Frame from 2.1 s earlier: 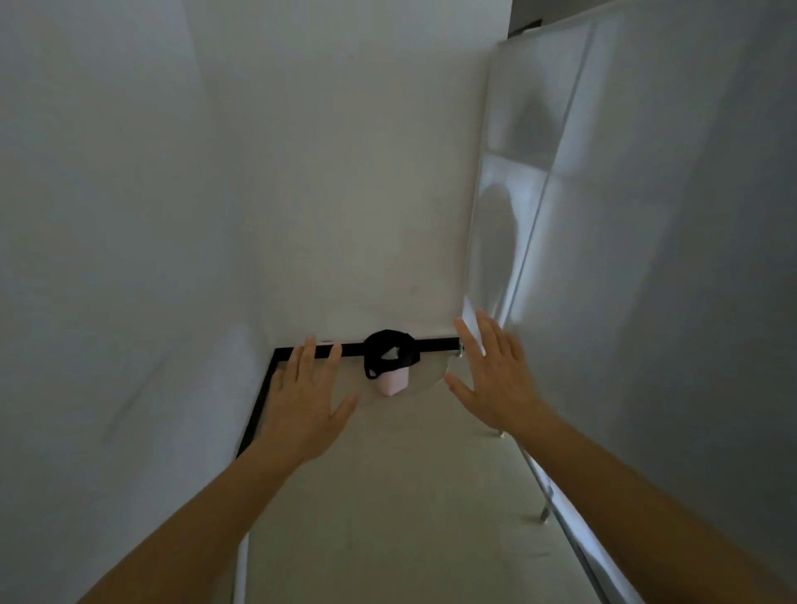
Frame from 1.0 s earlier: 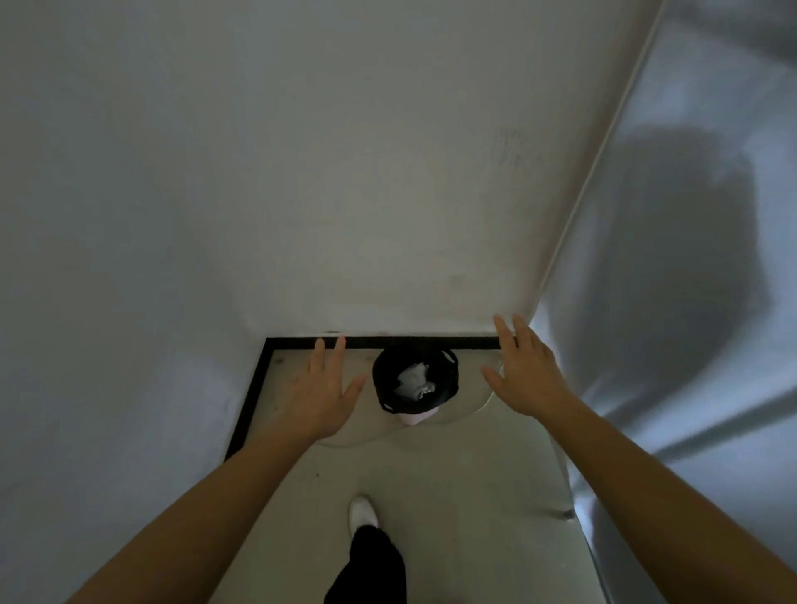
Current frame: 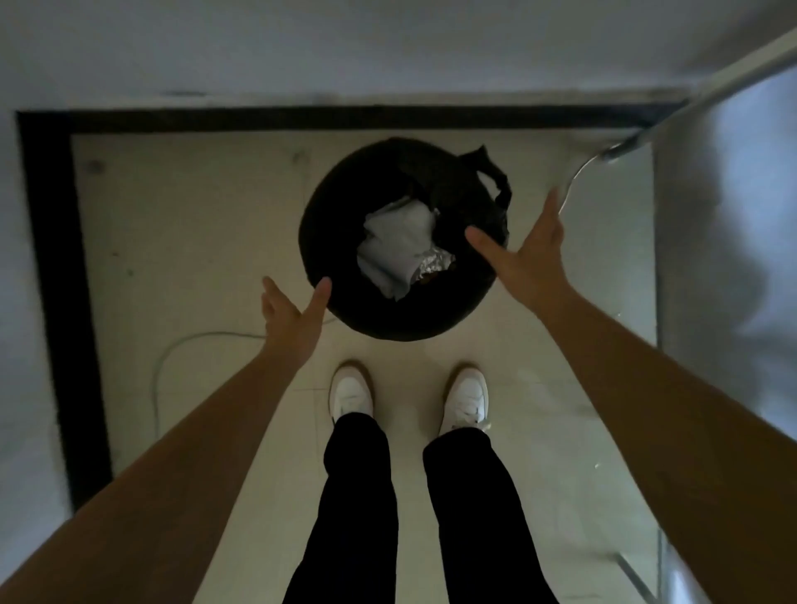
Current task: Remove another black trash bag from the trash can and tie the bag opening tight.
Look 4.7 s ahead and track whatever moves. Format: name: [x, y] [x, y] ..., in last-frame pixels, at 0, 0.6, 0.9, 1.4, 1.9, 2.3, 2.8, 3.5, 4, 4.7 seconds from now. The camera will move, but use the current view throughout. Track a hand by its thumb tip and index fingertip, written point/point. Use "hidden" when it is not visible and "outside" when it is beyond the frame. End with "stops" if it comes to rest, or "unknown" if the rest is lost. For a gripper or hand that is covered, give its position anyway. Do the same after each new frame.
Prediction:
black plastic trash bag: [403, 239] [405, 199] [409, 180] [418, 187] [421, 172] [420, 217] [428, 250] [432, 214] [445, 208] [421, 208]
left hand: [328, 282]/[264, 280] [269, 229]/[296, 251] [302, 220]/[327, 248] [368, 186]/[367, 174] [323, 139]/[325, 147] [367, 198]/[362, 193] [413, 216]/[431, 196] [329, 123]/[353, 105] [352, 173]/[362, 194] [339, 244]/[323, 245]
right hand: [468, 233]/[549, 193] [467, 231]/[477, 219] [465, 231]/[470, 220] [458, 232]/[483, 232] [510, 209]/[538, 171] [475, 219]/[490, 243] [458, 281]/[460, 297] [574, 140]/[562, 157] [512, 251]/[522, 259] [534, 155]/[525, 160]

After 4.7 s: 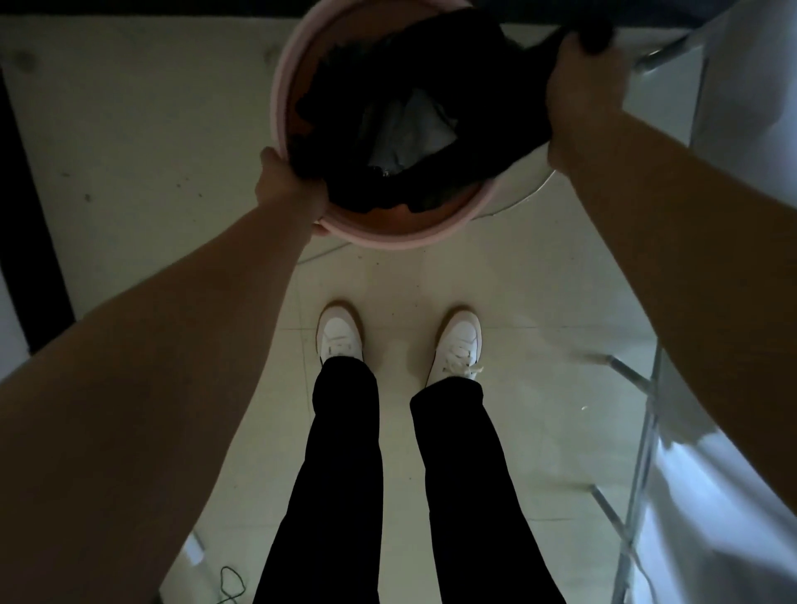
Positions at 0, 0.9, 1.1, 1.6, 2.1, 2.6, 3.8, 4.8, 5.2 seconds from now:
black plastic trash bag: [417, 115] [451, 111] [446, 0] hidden hidden hidden [32, 206] [131, 207] [142, 205]
left hand: [316, 161]/[298, 163] outside/[258, 20] outside unknown
right hand: [569, 38]/[556, 48] [576, 159]/[566, 178] outside unknown

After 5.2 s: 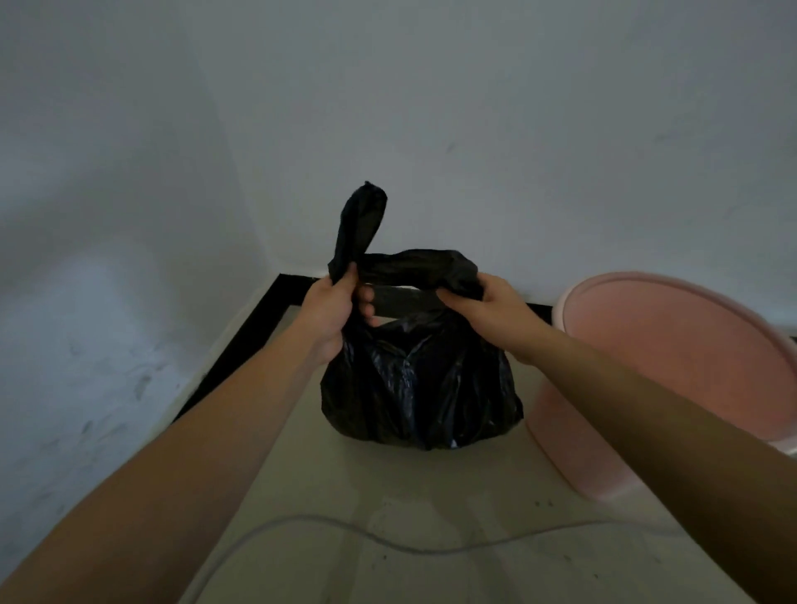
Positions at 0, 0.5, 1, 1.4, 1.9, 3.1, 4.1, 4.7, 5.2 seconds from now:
black plastic trash bag: [418, 367] [399, 399] [399, 397] [386, 419] [383, 413] [375, 398] [388, 403] [396, 396] [406, 405]
left hand: [358, 264]/[371, 283] [374, 261]/[387, 275] [366, 278]/[358, 296] [379, 293]/[377, 317] [372, 280]/[391, 301] [341, 300]/[336, 287] [331, 289]/[358, 301] [336, 308]/[338, 320] [351, 321]/[369, 337]
right hand: [437, 287]/[434, 277] [413, 333]/[412, 319] [422, 332]/[418, 320] [399, 358]/[408, 351] [437, 273]/[430, 268] [392, 361]/[390, 348] [451, 314]/[442, 338] [451, 305]/[457, 296] [447, 324]/[443, 332]

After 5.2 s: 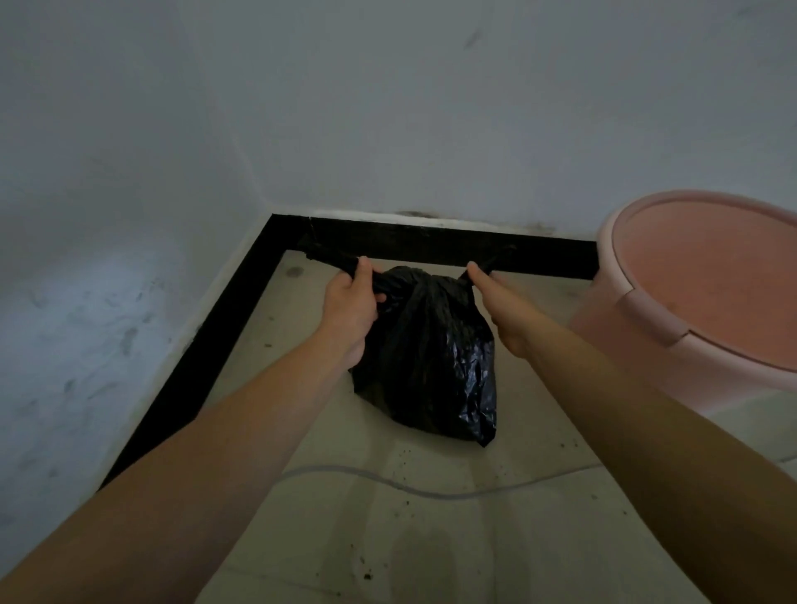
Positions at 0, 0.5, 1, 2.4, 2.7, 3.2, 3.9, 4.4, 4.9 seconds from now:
black plastic trash bag: [426, 351] [437, 345] [435, 381] [430, 388] [434, 383] [457, 375] [431, 398] [434, 407] [440, 381]
left hand: [362, 258]/[383, 276] [349, 265]/[356, 295] [382, 298]/[372, 299] [402, 343]/[404, 357] [386, 323]/[399, 342] [393, 286]/[407, 291] [408, 257]/[410, 281] [409, 302]/[418, 321] [403, 298]/[422, 303]
right hand: [470, 260]/[464, 270] [516, 253]/[504, 264] [461, 285]/[471, 273] [460, 351]/[463, 363] [465, 345]/[468, 361] [512, 299]/[507, 310] [441, 314]/[442, 332] [429, 290]/[426, 298] [478, 250]/[461, 260]

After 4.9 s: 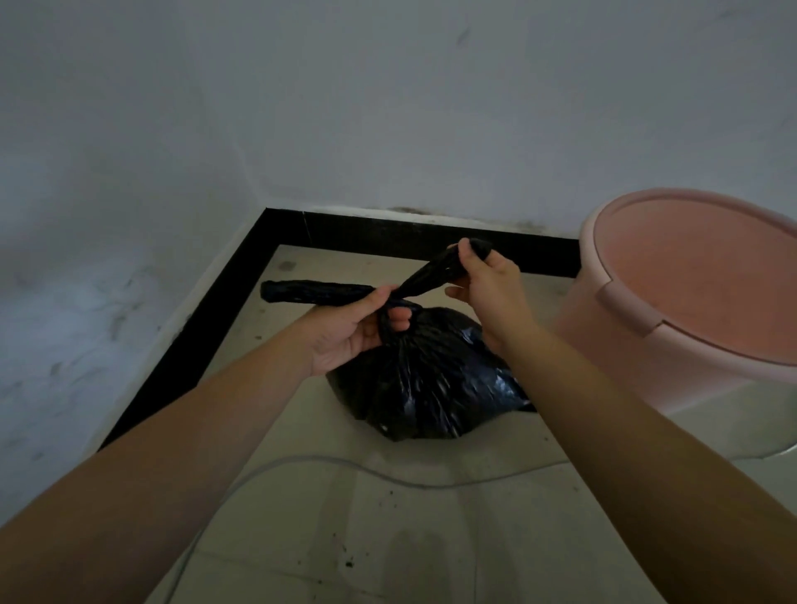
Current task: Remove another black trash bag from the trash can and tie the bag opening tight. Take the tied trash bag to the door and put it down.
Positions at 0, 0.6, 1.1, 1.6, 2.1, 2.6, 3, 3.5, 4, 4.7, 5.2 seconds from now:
black plastic trash bag: [423, 371] [403, 358] [398, 343] [404, 361] [403, 364] [390, 353] [394, 372] [412, 381] [417, 373] hidden hidden
left hand: [388, 288]/[407, 294] [385, 291]/[370, 299] [380, 309]/[351, 287] [363, 292]/[345, 300] [380, 274]/[385, 276] [382, 305]/[374, 287] [400, 306]/[400, 294] [386, 329]/[382, 314] [400, 356]/[398, 337] unknown
right hand: [462, 242]/[446, 252] [422, 313]/[424, 321] [415, 313]/[414, 278] [411, 325]/[400, 318] [403, 332]/[389, 315] [422, 305]/[420, 304] [417, 308]/[416, 307] [465, 354]/[475, 345] [453, 358]/[469, 325] unknown

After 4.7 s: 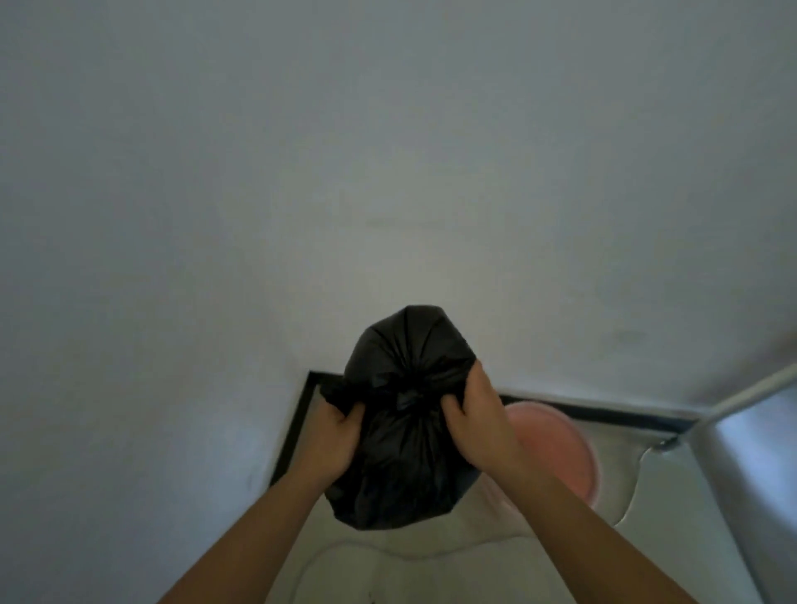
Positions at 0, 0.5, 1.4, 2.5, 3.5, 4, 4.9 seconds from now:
black plastic trash bag: [403, 417] [356, 205] hidden hidden hidden hidden hidden
left hand: [363, 399]/[372, 384] [139, 218]/[125, 122] unknown
right hand: [448, 395]/[452, 359] [464, 128]/outside unknown

